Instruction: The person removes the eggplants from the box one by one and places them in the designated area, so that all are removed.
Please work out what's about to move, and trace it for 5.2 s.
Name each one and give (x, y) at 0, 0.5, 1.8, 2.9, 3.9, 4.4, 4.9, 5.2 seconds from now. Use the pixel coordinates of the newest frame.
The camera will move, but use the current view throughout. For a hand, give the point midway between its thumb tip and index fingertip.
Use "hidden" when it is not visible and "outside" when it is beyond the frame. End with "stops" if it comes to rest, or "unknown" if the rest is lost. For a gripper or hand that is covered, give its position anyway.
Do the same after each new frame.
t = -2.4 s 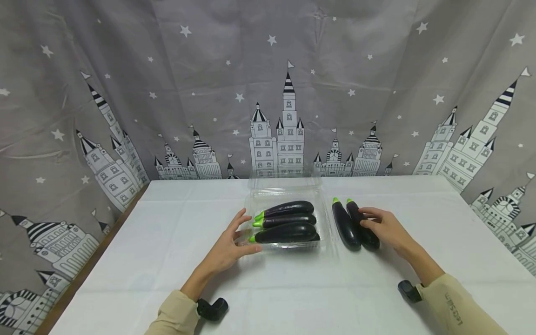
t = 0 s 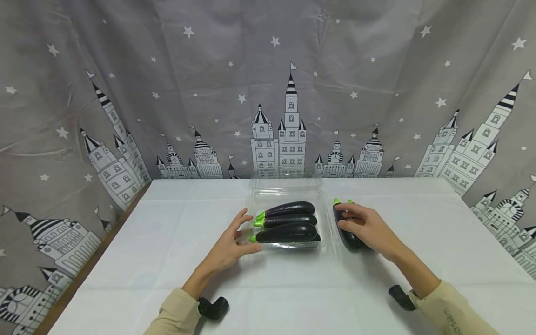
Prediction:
dark purple eggplant with green stem: (286, 233) (286, 233) (283, 233) (281, 228) (281, 223) (282, 220) (286, 208) (292, 202)
right hand: (327, 214) (316, 219) (277, 219) (272, 228) (276, 225) (277, 222) (280, 211) (284, 207)

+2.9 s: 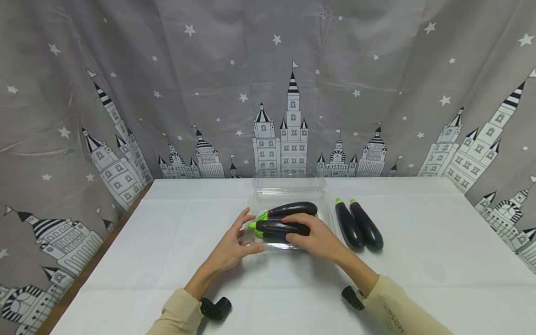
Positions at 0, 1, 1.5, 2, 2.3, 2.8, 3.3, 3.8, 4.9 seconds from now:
dark purple eggplant with green stem: (282, 228) (282, 223) (284, 220) (287, 207) (294, 202) (299, 208) (299, 213) (299, 214) (329, 215)
right hand: (274, 228) (277, 225) (279, 222) (281, 211) (285, 207) (286, 210) (286, 213) (287, 213) (319, 216)

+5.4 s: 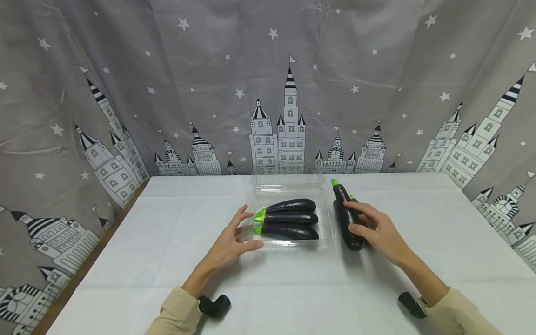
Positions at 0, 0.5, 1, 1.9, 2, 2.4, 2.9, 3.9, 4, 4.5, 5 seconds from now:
dark purple eggplant with green stem: (347, 214) (371, 212) (381, 212) (381, 217) (382, 218) stops
right hand: (336, 213) (357, 210) (368, 209) (365, 213) (366, 215) (366, 216) (367, 216) (367, 216) (368, 216) (370, 212) (367, 208)

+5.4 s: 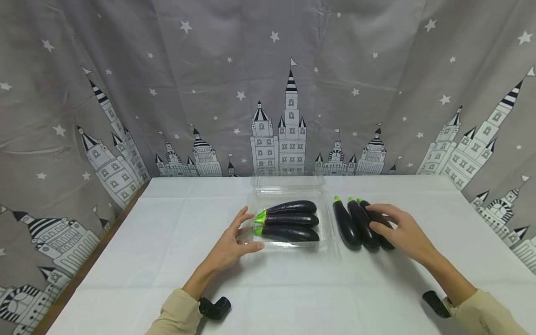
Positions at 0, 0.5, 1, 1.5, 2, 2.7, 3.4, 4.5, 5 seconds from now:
right hand: (358, 215) (342, 222) (325, 227) (311, 230) (290, 230) (275, 228) stops

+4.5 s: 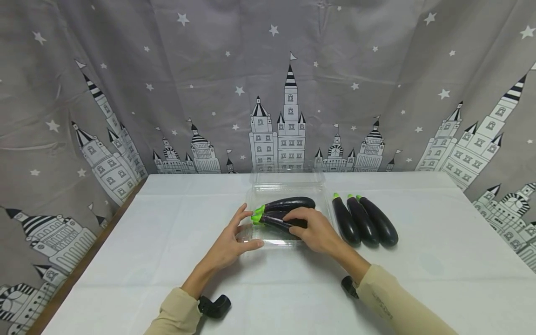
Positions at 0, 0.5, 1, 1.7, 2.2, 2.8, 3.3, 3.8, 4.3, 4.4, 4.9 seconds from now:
dark purple eggplant with green stem: (282, 222) (282, 221) (283, 216) (294, 206) (299, 205) (302, 206) (303, 205) (304, 203) (315, 204) (319, 204) (343, 205)
right hand: (276, 225) (276, 224) (279, 218) (287, 205) (288, 206) (287, 206) (288, 204) (290, 202) (302, 203) (306, 204) (331, 203)

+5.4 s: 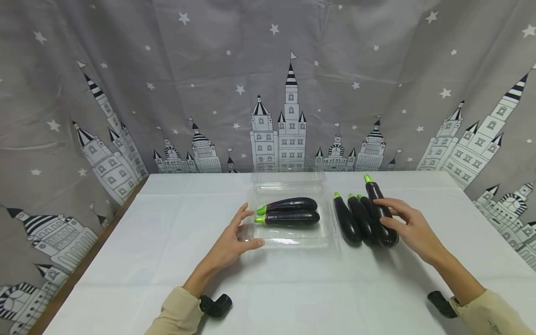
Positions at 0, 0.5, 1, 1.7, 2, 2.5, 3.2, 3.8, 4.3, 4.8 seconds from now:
dark purple eggplant with green stem: (379, 210) (399, 213) (404, 215) (398, 218) stops
right hand: (365, 208) (386, 208) (390, 211) (384, 211) (383, 213) (383, 212) (386, 217) (389, 212) (393, 209) (396, 205)

